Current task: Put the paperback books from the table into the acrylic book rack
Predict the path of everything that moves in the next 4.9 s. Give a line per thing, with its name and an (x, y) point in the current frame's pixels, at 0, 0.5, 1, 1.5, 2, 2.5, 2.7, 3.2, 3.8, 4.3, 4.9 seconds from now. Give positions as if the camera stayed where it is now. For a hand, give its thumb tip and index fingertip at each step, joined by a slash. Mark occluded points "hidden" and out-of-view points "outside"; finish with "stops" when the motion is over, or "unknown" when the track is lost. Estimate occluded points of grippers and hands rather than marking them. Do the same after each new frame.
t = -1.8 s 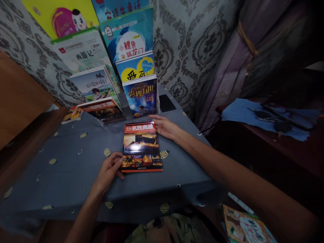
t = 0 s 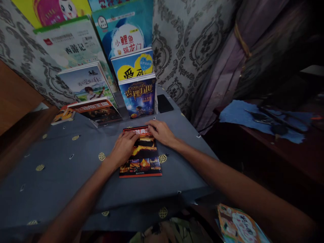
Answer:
left hand: (130, 142)/(140, 136) (132, 141)/(141, 137) (137, 139)/(147, 135) (138, 143)/(150, 137) (139, 145)/(150, 142) (146, 140)/(153, 136) (151, 135)/(154, 130) (152, 134)/(154, 131) (152, 140)/(155, 137) (159, 173)/(160, 154) (157, 168)/(160, 157)
right hand: (149, 127)/(143, 125) (150, 123)/(145, 122) (151, 124)/(145, 121) (151, 123)/(145, 122) (151, 125)/(144, 123) (157, 125)/(150, 122) (157, 125)/(150, 121) (155, 125)/(149, 120) (155, 127)/(149, 123) (154, 128)/(148, 124) (152, 129)/(146, 126)

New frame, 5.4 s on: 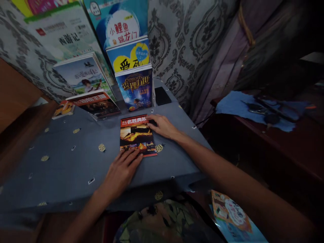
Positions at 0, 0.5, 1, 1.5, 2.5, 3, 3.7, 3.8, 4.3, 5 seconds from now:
red and black paperback with Great Wall cover: (137, 136) (138, 137) (141, 137) (115, 135) (99, 97) (101, 100) (106, 104) stops
left hand: (134, 165)/(145, 156) (128, 139)/(127, 128) (122, 132)/(122, 129) (96, 130)/(98, 124) (74, 89)/(71, 81) (77, 97)/(79, 93) (84, 101)/(86, 100) stops
right hand: (148, 124)/(143, 120) (146, 126)/(142, 124) (144, 126)/(140, 120) (117, 123)/(120, 123) (104, 83)/(100, 80) (108, 89)/(103, 87) (114, 97)/(114, 99) stops

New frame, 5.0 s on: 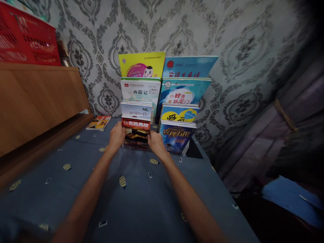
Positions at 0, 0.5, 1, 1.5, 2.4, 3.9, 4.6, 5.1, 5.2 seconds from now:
orange paperback with horse illustration: (99, 122) (99, 122) (99, 122) (99, 122) (99, 122) (100, 121) (99, 132) (100, 144) (100, 145)
left hand: (122, 127)/(124, 126) (124, 126)/(123, 114) (126, 126)/(130, 117) (126, 126)/(129, 117) (130, 127)/(131, 118) (109, 128)/(107, 125) (99, 143)/(99, 141) (106, 135)/(105, 134) (103, 134)/(103, 133)
right hand: (149, 135)/(148, 136) (149, 136)/(148, 136) (149, 135)/(149, 138) (147, 131)/(145, 135) (148, 131)/(146, 137) (114, 169)/(112, 164) stops

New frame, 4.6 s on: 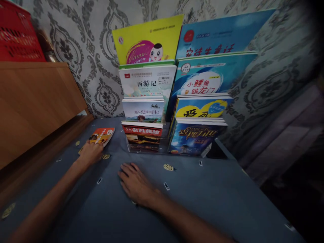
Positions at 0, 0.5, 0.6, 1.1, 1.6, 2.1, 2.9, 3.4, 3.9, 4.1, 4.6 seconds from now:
orange paperback with horse illustration: (98, 140) (102, 153) (102, 152) (103, 166) (112, 186) (169, 211) (208, 220) (221, 222) (222, 224) (224, 223) (223, 219)
left hand: (100, 151)/(101, 148) (108, 140)/(106, 138) (105, 138)/(104, 137) (103, 148)/(103, 147) (114, 160)/(113, 156) (160, 172)/(157, 166) (175, 208)/(168, 187) (189, 202)/(183, 187) (194, 181)/(191, 170) stops
right hand: (120, 183)/(118, 176) (121, 181)/(118, 176) (122, 181)/(119, 177) (140, 192)/(136, 183) (171, 193)/(165, 181) (188, 185)/(179, 175) (202, 176)/(192, 166) (207, 175)/(197, 167) (201, 182)/(189, 169) (200, 181)/(189, 169) (208, 179)/(198, 168)

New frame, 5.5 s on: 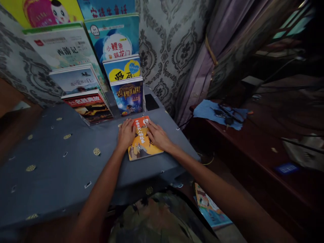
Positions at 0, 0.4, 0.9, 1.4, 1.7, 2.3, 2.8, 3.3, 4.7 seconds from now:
left hand: (134, 126)/(134, 121) (134, 126)/(135, 120) (139, 127)/(142, 122) (144, 122)/(149, 117) (145, 122)/(149, 117) (151, 142)/(155, 135) (156, 152)/(161, 148) (152, 156)/(160, 150) (128, 125)/(130, 119)
right hand: (148, 132)/(145, 123) (150, 142)/(148, 132) (151, 142)/(147, 132) (152, 142)/(148, 132) (152, 142)/(148, 132) (163, 137)/(159, 125) (161, 135)/(159, 127) (160, 137)/(155, 132) (130, 126)/(127, 120)

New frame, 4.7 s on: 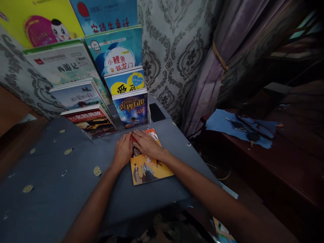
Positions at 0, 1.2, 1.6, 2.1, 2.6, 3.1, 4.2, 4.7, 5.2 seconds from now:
left hand: (131, 140)/(133, 133) (131, 140)/(133, 134) (132, 140)/(133, 134) (136, 145)/(133, 135) (140, 163)/(138, 144) (142, 171)/(142, 153) (158, 146)/(160, 139) (158, 146)/(159, 138) (158, 147)/(161, 141)
right hand: (134, 142)/(131, 134) (144, 136)/(141, 131) (143, 136)/(140, 131) (144, 136)/(140, 131) (144, 135)/(140, 131) (144, 133)/(140, 129) (154, 127)/(147, 130) (157, 131)/(150, 128) (158, 129)/(150, 134)

